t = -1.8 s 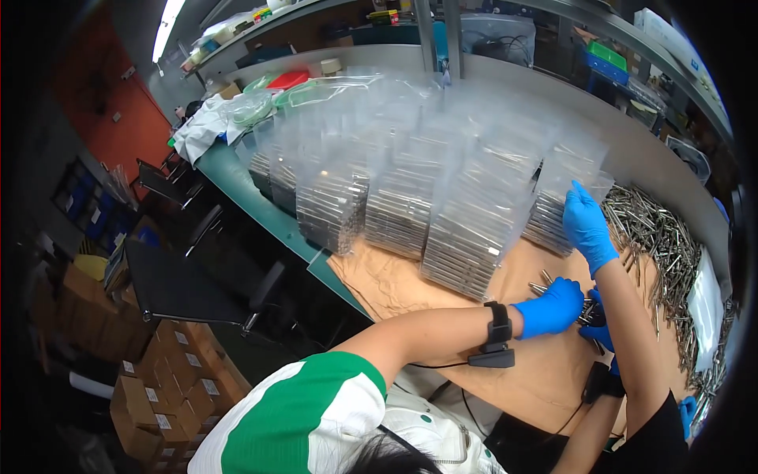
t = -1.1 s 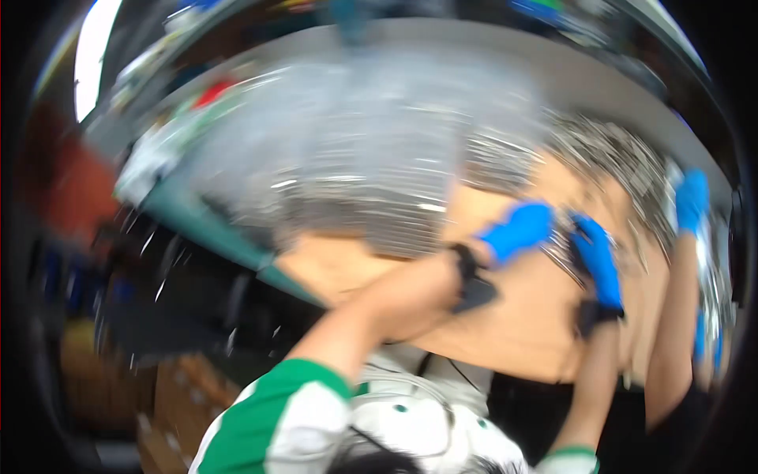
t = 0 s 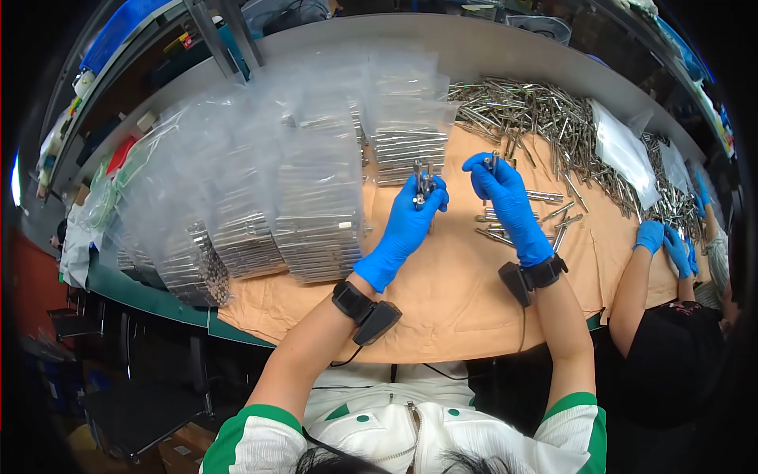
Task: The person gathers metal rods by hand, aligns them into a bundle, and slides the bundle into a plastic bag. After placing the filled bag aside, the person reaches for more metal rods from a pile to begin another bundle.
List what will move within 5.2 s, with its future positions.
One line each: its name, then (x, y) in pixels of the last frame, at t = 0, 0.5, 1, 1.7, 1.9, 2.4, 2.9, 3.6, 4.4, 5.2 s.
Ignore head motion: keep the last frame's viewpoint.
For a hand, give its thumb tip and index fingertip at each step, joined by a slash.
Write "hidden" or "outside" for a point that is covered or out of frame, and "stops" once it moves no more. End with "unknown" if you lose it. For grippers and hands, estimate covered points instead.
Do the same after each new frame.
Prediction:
bundle of metal rods: (423, 184) (449, 200) (430, 201) (402, 192) (408, 198) (431, 200) (432, 200) (460, 201) (482, 190) (446, 203)
left hand: (440, 190)/(440, 184) (449, 209)/(450, 192) (446, 203)/(448, 190) (420, 186)/(421, 177) (411, 180)/(418, 172) (442, 203)/(449, 197) (448, 203)/(456, 193) (450, 214)/(461, 211) (447, 218)/(458, 204) (436, 209)/(435, 191)
right hand: (470, 178)/(465, 170) (439, 202)/(435, 188) (493, 156)/(478, 159) (461, 193)/(458, 186) (446, 222)/(443, 215) (454, 184)/(445, 180) (465, 178)/(463, 180) (457, 204)/(451, 189) (466, 197)/(458, 183) (433, 204)/(442, 200)

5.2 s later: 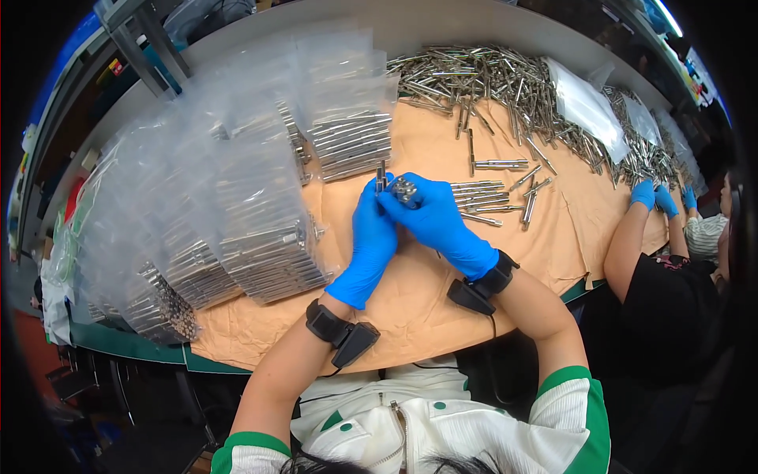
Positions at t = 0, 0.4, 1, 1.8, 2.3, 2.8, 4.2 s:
bundle of metal rods: (400, 190) (444, 187) (387, 188) (404, 227) (417, 210) (412, 211) (365, 212)
left hand: (391, 197)/(388, 178) (377, 188)/(380, 183) (367, 190)/(372, 180) (406, 218)/(427, 184) (389, 160)/(395, 136) (414, 137)/(397, 106) (402, 202)/(398, 194)
right hand: (385, 195)/(395, 189) (440, 141)/(437, 157) (378, 194)/(380, 183) (398, 193)/(372, 197) (406, 175)/(396, 183) (405, 174)/(401, 189) (432, 210)/(420, 188)

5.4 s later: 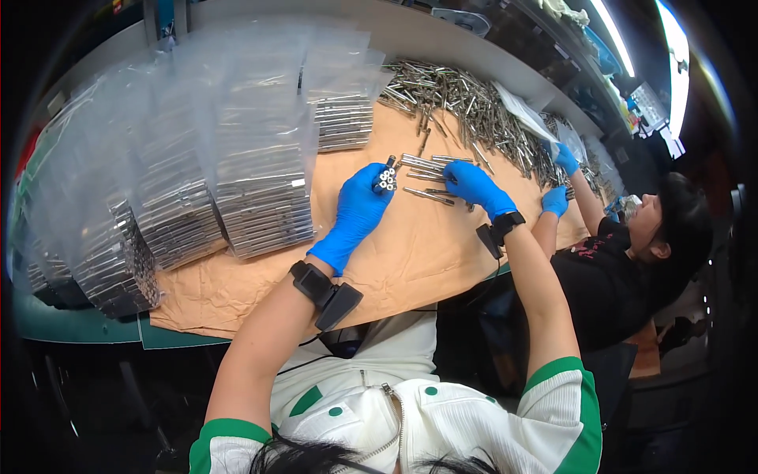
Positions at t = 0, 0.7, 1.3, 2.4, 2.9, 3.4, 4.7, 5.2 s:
bundle of metal rods: (386, 179) (391, 207) (387, 186) (375, 182) (385, 185) (357, 171) (375, 194) (378, 174)
left hand: (390, 182)/(388, 173) (391, 206)/(400, 187) (396, 189)/(394, 170) (390, 181)/(385, 165) (391, 186)/(387, 172) (373, 174)/(367, 167) (378, 208)/(376, 200) (375, 188)/(376, 168)
right hand: (448, 181)/(446, 173) (415, 205)/(408, 198) (444, 187)/(440, 177) (420, 166)/(419, 157) (423, 160)/(423, 151) (406, 138)/(410, 144) (381, 190)/(362, 172) (377, 180)/(363, 149)

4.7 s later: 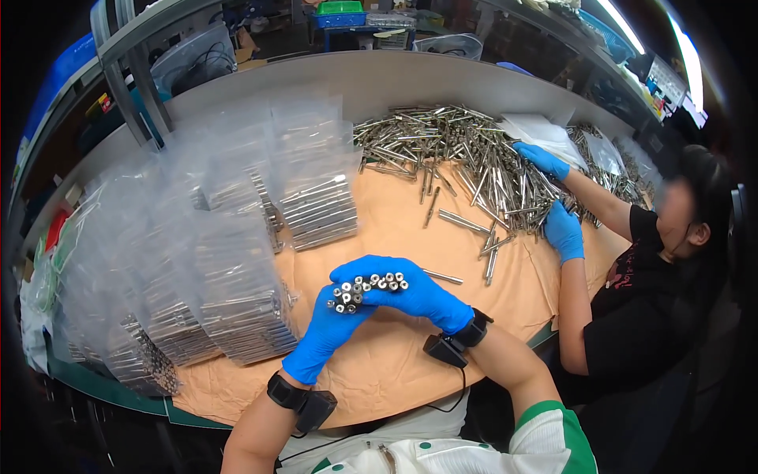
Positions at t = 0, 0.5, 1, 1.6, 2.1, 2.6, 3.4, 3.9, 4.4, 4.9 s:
bundle of metal rods: (365, 290) (367, 267) (363, 267) (360, 269) (366, 265) (369, 265) (364, 269) (361, 276) (367, 274) (367, 274)
left hand: (374, 301)/(372, 291) (368, 280)/(368, 257) (362, 274)/(361, 260) (361, 274)/(362, 257) (366, 272)/(365, 252) (368, 275)/(366, 256) (362, 284)/(364, 268) (367, 289)/(368, 274) (376, 284)/(378, 266) (370, 283)/(370, 262)
right hand: (361, 293)/(343, 273) (361, 279)/(346, 243) (361, 276)/(344, 254) (361, 272)/(347, 248) unknown

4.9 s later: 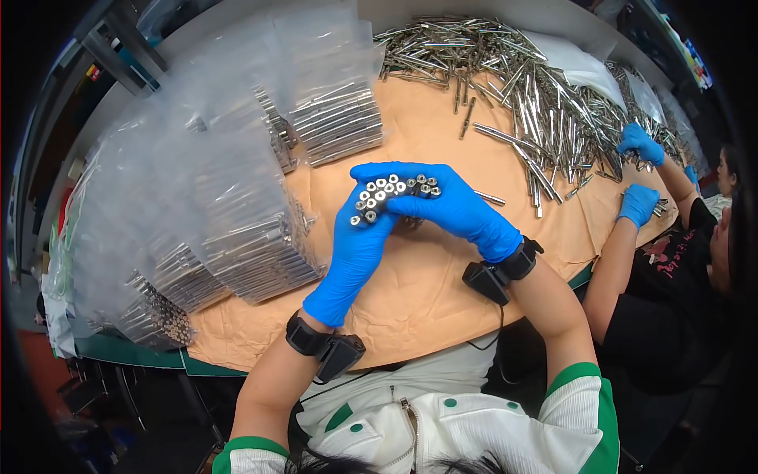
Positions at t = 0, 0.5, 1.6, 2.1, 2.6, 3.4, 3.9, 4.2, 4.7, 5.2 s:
bundle of metal rods: (392, 196) (395, 198) (395, 200) (399, 199) (395, 201) (393, 202) (392, 199) (393, 197) (397, 192) (401, 221)
left hand: (396, 206)/(395, 182) (398, 215)/(398, 179) (398, 204)/(397, 193) (398, 204)/(397, 197) (399, 206)/(400, 193) (397, 216)/(402, 202) (395, 211)/(400, 197) (395, 210)/(399, 191) (408, 216)/(406, 196) (416, 216)/(418, 199)
right hand: (389, 206)/(367, 172) (387, 215)/(365, 165) (387, 193)/(367, 179) (386, 192)/(366, 176) (386, 194)/(374, 177) (384, 213)/(371, 182) (383, 208)/(370, 178) (382, 207)/(369, 175) (388, 207)/(369, 174) (375, 194)/(375, 168)

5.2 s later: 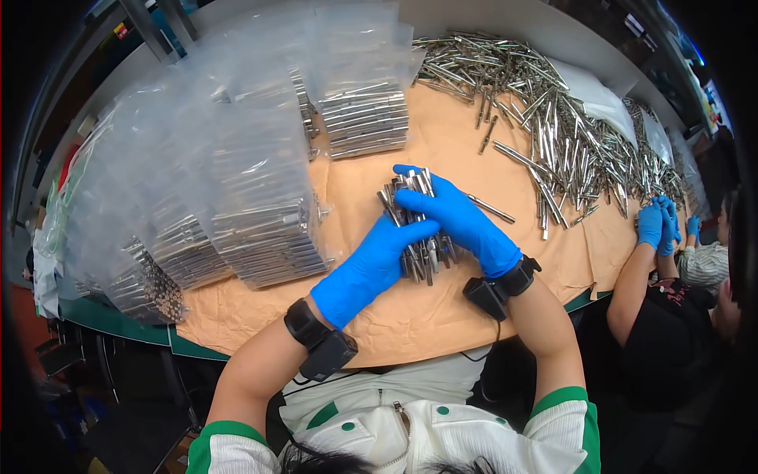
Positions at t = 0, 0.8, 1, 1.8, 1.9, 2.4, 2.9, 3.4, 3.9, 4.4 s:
bundle of metal rods: (418, 225) (409, 228) (412, 251) (401, 180) (385, 208) (401, 222) (403, 234) (412, 215) (392, 225) (391, 227)
left hand: (434, 223)/(437, 206) (425, 220)/(434, 214) (430, 238)/(439, 237) (401, 187)/(390, 155) (394, 191)/(388, 157) (405, 211)/(409, 172) (434, 264)/(431, 225) (439, 244)/(434, 161) (415, 217)/(414, 175) (420, 223)/(416, 177)
right hand: (399, 195)/(398, 170) (435, 197)/(405, 156) (417, 225)/(380, 214) (408, 220)/(402, 204) (395, 251)/(384, 232) (406, 270)/(381, 264) (396, 267)/(378, 203) (404, 267)/(383, 228) (379, 248)/(371, 217) (381, 259)/(368, 211)

